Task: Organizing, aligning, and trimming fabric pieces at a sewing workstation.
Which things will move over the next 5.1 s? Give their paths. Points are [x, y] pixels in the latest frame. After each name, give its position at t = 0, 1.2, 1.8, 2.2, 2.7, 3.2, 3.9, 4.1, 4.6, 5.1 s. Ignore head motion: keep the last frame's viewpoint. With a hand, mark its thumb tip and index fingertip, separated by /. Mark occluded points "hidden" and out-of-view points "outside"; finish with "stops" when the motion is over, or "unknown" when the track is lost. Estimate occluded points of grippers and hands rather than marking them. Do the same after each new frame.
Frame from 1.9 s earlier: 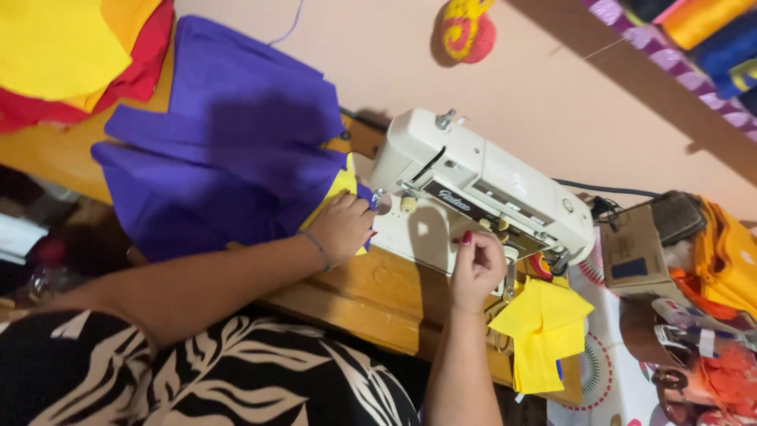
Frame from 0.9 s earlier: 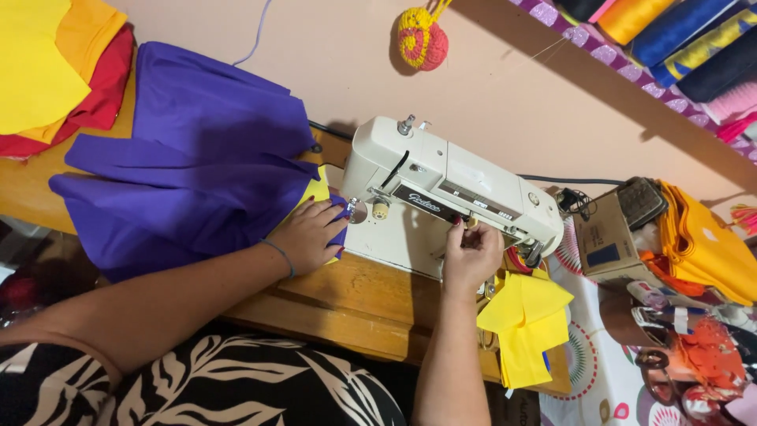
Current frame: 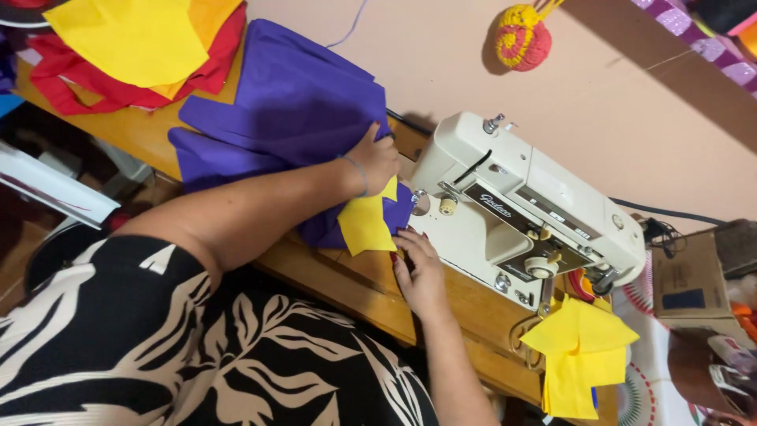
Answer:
purple fabric piece with yellow trim: [302, 183] [296, 184] [308, 229] [312, 219] [305, 205] [294, 196] [294, 194] stops
left hand: [395, 151]/[385, 149] [362, 246]/[356, 244] [344, 273]/[362, 233] [323, 238]/[343, 214] [381, 270]/[399, 229] [378, 275]/[399, 228] [376, 275]/[396, 228] [374, 277]/[396, 229] [377, 273]/[393, 219] [384, 265]/[401, 210]
right hand: [397, 256]/[393, 238] [383, 265]/[398, 237] [360, 322]/[354, 309] [352, 315]/[338, 301] [354, 322]/[346, 309] [532, 277]/[617, 242] [535, 268]/[609, 239] [535, 269]/[609, 239] [475, 286]/[485, 272] [446, 289]/[453, 275]

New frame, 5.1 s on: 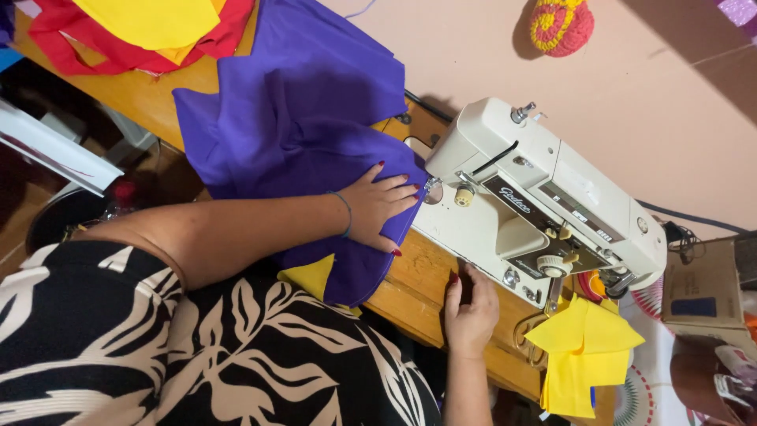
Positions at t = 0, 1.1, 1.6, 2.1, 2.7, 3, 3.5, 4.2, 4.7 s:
purple fabric piece with yellow trim: [310, 172] [320, 163] [328, 155] [329, 145] [337, 134] [334, 141] [335, 157] [336, 150] [335, 143]
left hand: [398, 253]/[417, 198] [408, 229]/[426, 180] [416, 222]/[433, 171] [418, 213]/[439, 172] [423, 201]/[443, 156] [410, 223]/[432, 170] [400, 248]/[412, 194] [403, 244]/[421, 186] [406, 230]/[426, 176]

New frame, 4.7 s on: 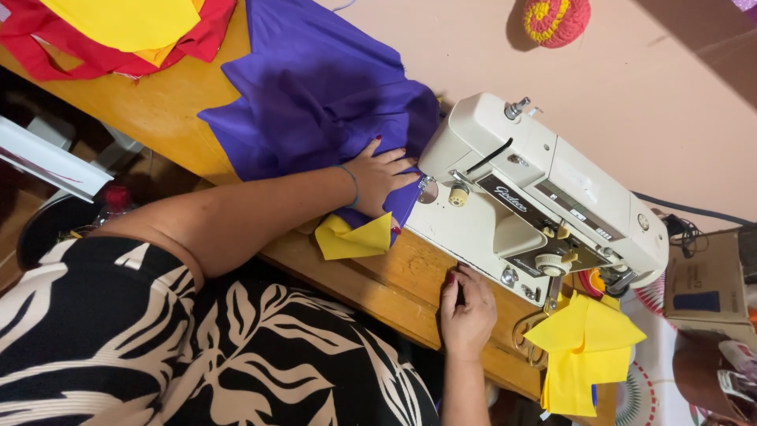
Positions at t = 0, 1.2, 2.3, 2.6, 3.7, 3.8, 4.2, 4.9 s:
purple fabric piece with yellow trim: [325, 140] [330, 124] [327, 145] [329, 142] stops
left hand: [399, 229]/[419, 173] [405, 191]/[432, 157] [395, 254]/[407, 213] [397, 250]/[411, 209] [397, 218]/[412, 208] [398, 215]/[409, 208] [398, 214]/[413, 200] [401, 241]/[413, 206]
right hand: [453, 282]/[452, 276] [455, 281]/[453, 275] [456, 281]/[453, 275] [455, 281]/[453, 276] [456, 282]/[455, 276] [448, 275]/[448, 269] [412, 215]/[414, 213] [406, 241]/[405, 242]

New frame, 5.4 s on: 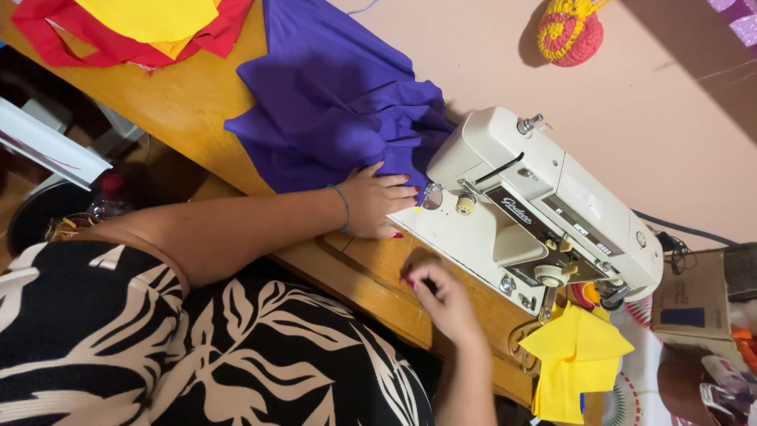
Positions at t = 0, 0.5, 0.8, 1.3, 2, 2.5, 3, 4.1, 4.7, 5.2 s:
purple fabric piece with yellow trim: [338, 136] [339, 131] [339, 130] [339, 128] [340, 129] [339, 127] [337, 126] [324, 112] [330, 122] [318, 123]
gold-handled scissors: [535, 325] [535, 325] [535, 325] [535, 325] [535, 325] [535, 325] [535, 325] [535, 325] [535, 325] [539, 343]
left hand: [398, 233]/[414, 200] [402, 236]/[421, 195] [401, 230]/[421, 191] [402, 228]/[421, 188] [404, 228]/[423, 188] [405, 227]/[422, 188] [407, 208]/[420, 183] [409, 184]/[411, 174] [391, 179]/[404, 171] [382, 171]/[386, 170]
right hand: [411, 284]/[409, 279] [544, 281]/[640, 255] [547, 279]/[636, 255] [549, 279]/[634, 253] [654, 269]/[685, 261] [658, 259]/[646, 246] [631, 313]/[646, 289] [467, 205]/[460, 206] [531, 351]/[543, 344] [519, 376]/[546, 357]

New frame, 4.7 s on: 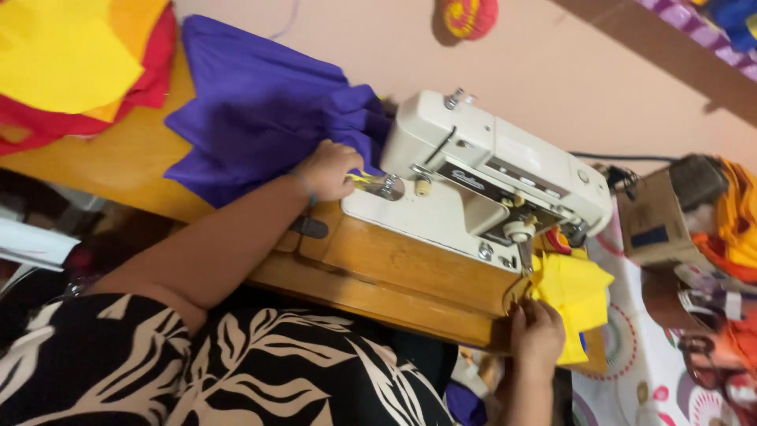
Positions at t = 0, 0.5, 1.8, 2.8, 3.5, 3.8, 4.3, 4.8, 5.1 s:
purple fabric piece with yellow trim: [278, 144] [267, 148] [259, 149] [247, 153] [250, 151] [250, 149] [247, 149] [251, 149] [217, 97]
gold-handled scissors: [524, 282] [525, 298] [547, 342] [346, 243] [338, 225] [340, 221] [361, 225] [445, 267] [454, 233]
left hand: [350, 183]/[361, 173] [339, 178]/[343, 175] [325, 183]/[331, 182] [313, 162]/[320, 167] [317, 161]/[324, 159] [317, 167]/[324, 162] [316, 168]/[324, 167] [323, 178]/[323, 184] [304, 143]/[310, 147]
right hand: [520, 308]/[529, 299] [513, 334]/[534, 310] [530, 354]/[530, 332] [346, 275]/[341, 291] [330, 247]/[335, 258] [332, 243]/[333, 256] [351, 261]/[355, 265] [428, 307]/[448, 301] [445, 269]/[455, 242]

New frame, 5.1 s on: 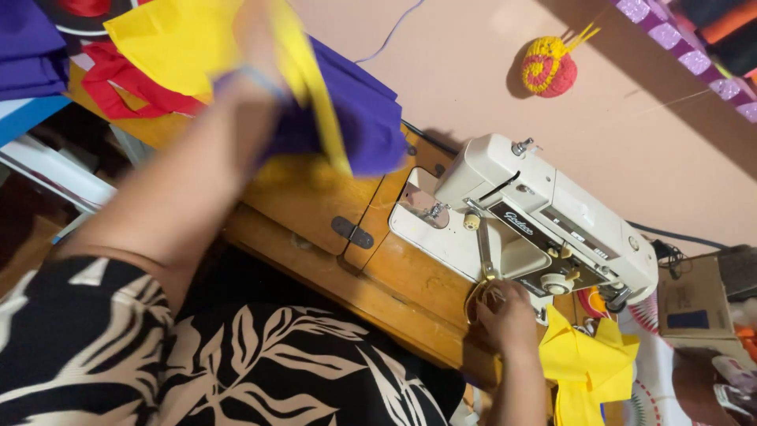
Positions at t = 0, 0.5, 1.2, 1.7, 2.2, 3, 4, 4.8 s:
purple fabric piece with yellow trim: [302, 106] [204, 112] [275, 253] [235, 311] [373, 293] [346, 345] [334, 302] [334, 293]
gold-handled scissors: [487, 272] [487, 278] [487, 278] [487, 278] [487, 278] [475, 289] [558, 339] [558, 339]
left hand: [366, 160]/[370, 165] [307, 51]/[313, 45] [416, 152]/[411, 164] [476, 176]/[480, 167] [380, 317]/[422, 259] [335, 339]/[347, 339] [301, 281]/[307, 274] [307, 259]/[316, 256]
right hand: [477, 304]/[491, 280] [356, 278]/[352, 256] [388, 218]/[394, 225] [345, 297]/[388, 231] [602, 287]/[605, 288] [465, 308]/[480, 296] [511, 312]/[510, 313] [386, 221]/[388, 220]

